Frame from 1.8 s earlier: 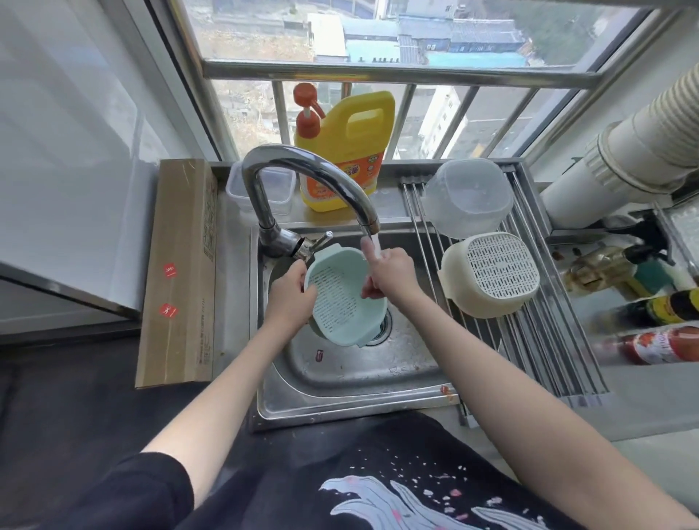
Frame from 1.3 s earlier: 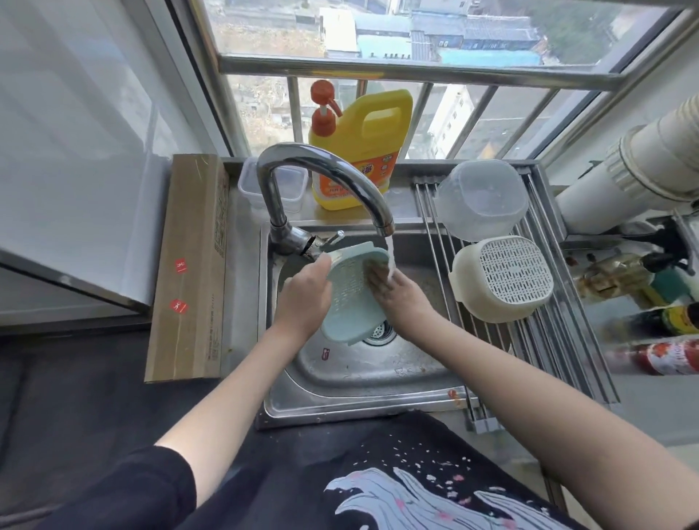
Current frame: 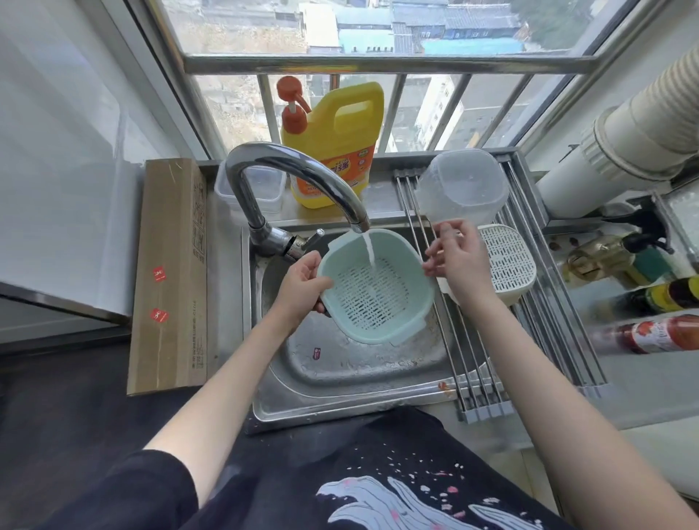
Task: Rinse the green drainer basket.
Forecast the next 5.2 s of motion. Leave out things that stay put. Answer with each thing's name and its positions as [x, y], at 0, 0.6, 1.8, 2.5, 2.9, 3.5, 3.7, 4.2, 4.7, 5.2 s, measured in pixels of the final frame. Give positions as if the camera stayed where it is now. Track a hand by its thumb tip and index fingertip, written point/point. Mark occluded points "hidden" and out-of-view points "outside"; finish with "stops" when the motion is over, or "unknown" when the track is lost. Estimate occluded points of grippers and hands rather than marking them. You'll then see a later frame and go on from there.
green drainer basket: [375, 286] [349, 290] [371, 285] [351, 293] [351, 301] [355, 308] [351, 318] [363, 300] [371, 295] [362, 287]
left hand: [326, 286]/[321, 279] [355, 298]/[358, 315] [367, 265]/[358, 258] [346, 298]/[351, 286] [341, 306]/[350, 294] [351, 280]/[364, 286] [355, 276]/[362, 292] [350, 268]/[344, 299] [336, 293]/[345, 293] [333, 238]/[343, 262]
right hand: [440, 223]/[431, 229] [404, 287]/[376, 292] [365, 234]/[367, 248] [366, 283]/[368, 250] [373, 298]/[377, 262] [348, 288]/[373, 258] [354, 286]/[370, 271] [415, 275]/[414, 275] [409, 262]/[406, 271] [387, 238]/[379, 272]

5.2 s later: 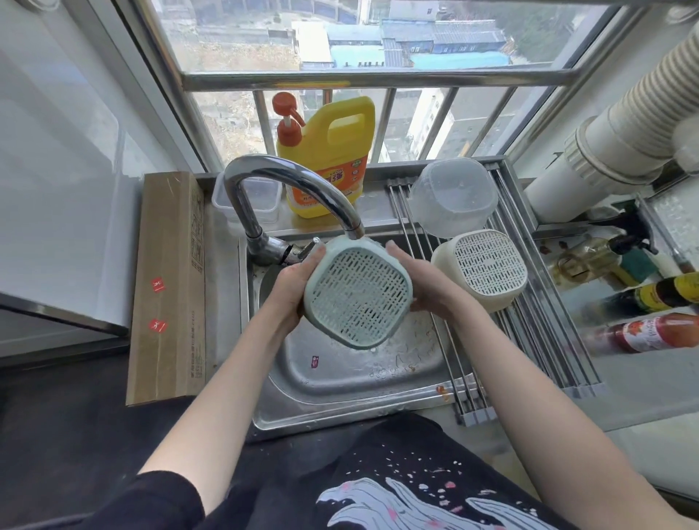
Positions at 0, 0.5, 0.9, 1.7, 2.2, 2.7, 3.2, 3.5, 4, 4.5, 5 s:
green drainer basket: [358, 293] [343, 307] [359, 306] [370, 256] [370, 278] [366, 297] [355, 291] [359, 298] [365, 318] [365, 307] [358, 292]
left hand: [329, 246]/[339, 268] [343, 250]/[337, 276] [343, 253]/[339, 276] [326, 234]/[351, 232] [327, 281]/[350, 307] [353, 244]/[375, 277] [364, 285]/[319, 258] [370, 296]/[320, 263] [395, 331]/[343, 258] [379, 302]/[325, 276] [381, 327]/[335, 235]
right hand: [381, 245]/[375, 278] [351, 243]/[353, 276] [355, 250]/[351, 266] [392, 273]/[387, 262] [412, 244]/[396, 246] [375, 230]/[365, 248] [346, 239]/[362, 236] [339, 265]/[348, 248] [346, 266]/[350, 263] [341, 258]/[341, 259] [375, 242]/[373, 255]

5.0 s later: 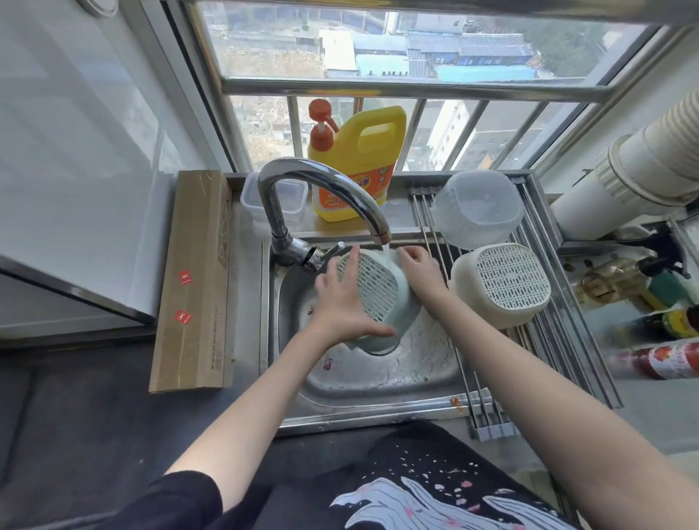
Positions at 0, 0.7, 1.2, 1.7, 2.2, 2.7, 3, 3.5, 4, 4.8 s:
green drainer basket: [378, 297] [384, 272] [385, 272] [393, 287] [397, 293] [391, 299] [413, 321] [393, 311] [402, 322] [390, 334]
chrome faucet lever: [333, 250] [333, 250] [333, 250] [333, 250] [333, 250] [333, 250] [333, 250] [333, 250] [333, 250] [322, 235]
left hand: [400, 333]/[359, 240] [360, 277]/[376, 298] [341, 260]/[368, 259] [348, 269]/[377, 272] [358, 243]/[374, 257] [337, 256]/[352, 285] [414, 288]/[386, 306] [342, 295]/[353, 294] [355, 275]/[348, 266] [316, 228]/[338, 222]
right hand: [398, 249]/[394, 262] [441, 247]/[417, 258] [441, 241]/[417, 262] [414, 301]/[394, 299] [436, 254]/[410, 263] [450, 291]/[413, 287] [439, 279]/[415, 295] [457, 291]/[436, 302] [425, 313]/[440, 312] [398, 361]/[401, 294]

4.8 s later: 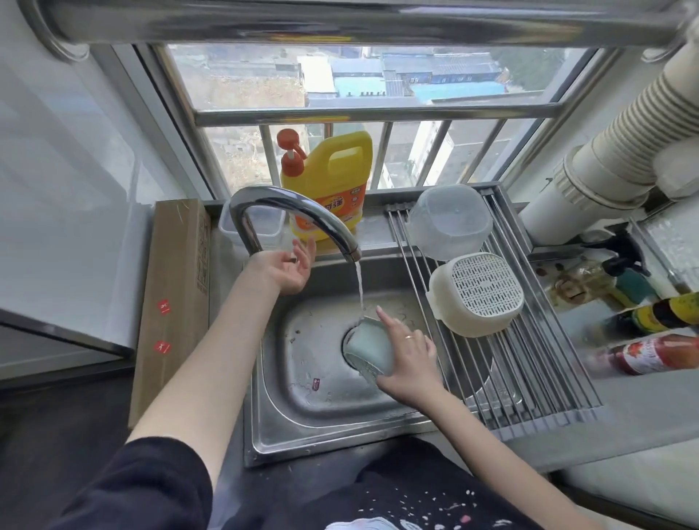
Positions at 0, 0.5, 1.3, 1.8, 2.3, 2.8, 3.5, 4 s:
green drainer basket: [371, 349] [366, 366] [363, 349] [390, 357] [390, 342] [387, 335] [410, 357] [513, 387]
left hand: [293, 249]/[313, 242] [310, 322]/[320, 322] [322, 320]/[330, 334] [377, 349]/[381, 350] [342, 385]/[361, 392] [350, 329]/[378, 380] [402, 384]/[386, 304] [499, 364]/[475, 378]
right hand: [381, 375]/[380, 308] [401, 387]/[370, 330] [395, 344]/[375, 375] [402, 351]/[385, 357] [413, 388]/[418, 353] [386, 371]/[405, 326] [432, 371]/[446, 322] [541, 351]/[538, 355]

